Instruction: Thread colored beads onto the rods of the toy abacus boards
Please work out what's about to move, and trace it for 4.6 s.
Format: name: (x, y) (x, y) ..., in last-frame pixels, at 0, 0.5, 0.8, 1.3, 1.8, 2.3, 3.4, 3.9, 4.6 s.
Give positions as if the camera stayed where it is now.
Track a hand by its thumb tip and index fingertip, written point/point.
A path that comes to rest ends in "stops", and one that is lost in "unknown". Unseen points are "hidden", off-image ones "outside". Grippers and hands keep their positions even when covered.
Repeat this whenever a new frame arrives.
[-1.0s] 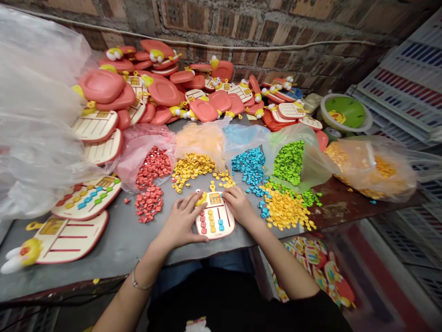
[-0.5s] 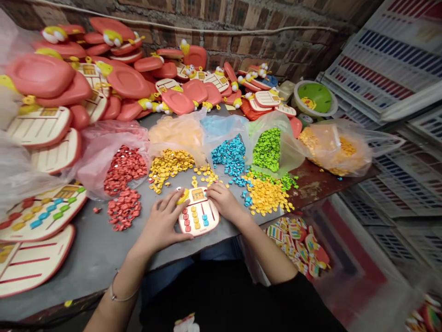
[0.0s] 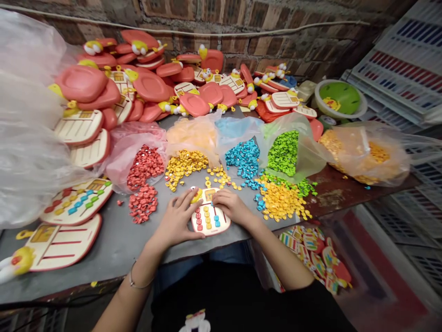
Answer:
blue bead: hidden hidden (247, 189) (218, 191) (189, 175) (188, 171) (217, 199) (213, 202) (214, 206)
right hand: (216, 203)/(214, 208) (256, 198)/(252, 198) (251, 192)/(243, 190) (221, 194)/(217, 198) (220, 191)/(215, 191) (191, 175)/(187, 178) (221, 201)/(215, 202) (217, 203)/(212, 201) (282, 164)/(279, 161)

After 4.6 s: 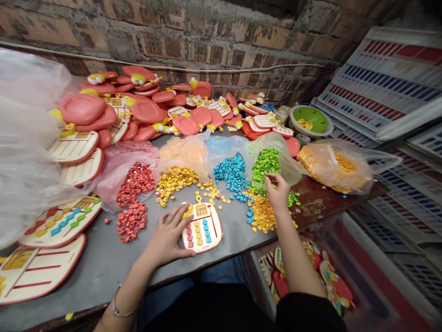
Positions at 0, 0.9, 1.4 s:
green bead: (267, 177) (260, 180) (228, 205)
right hand: (264, 177)/(262, 174) (258, 181)/(254, 179) (231, 203)/(225, 195)

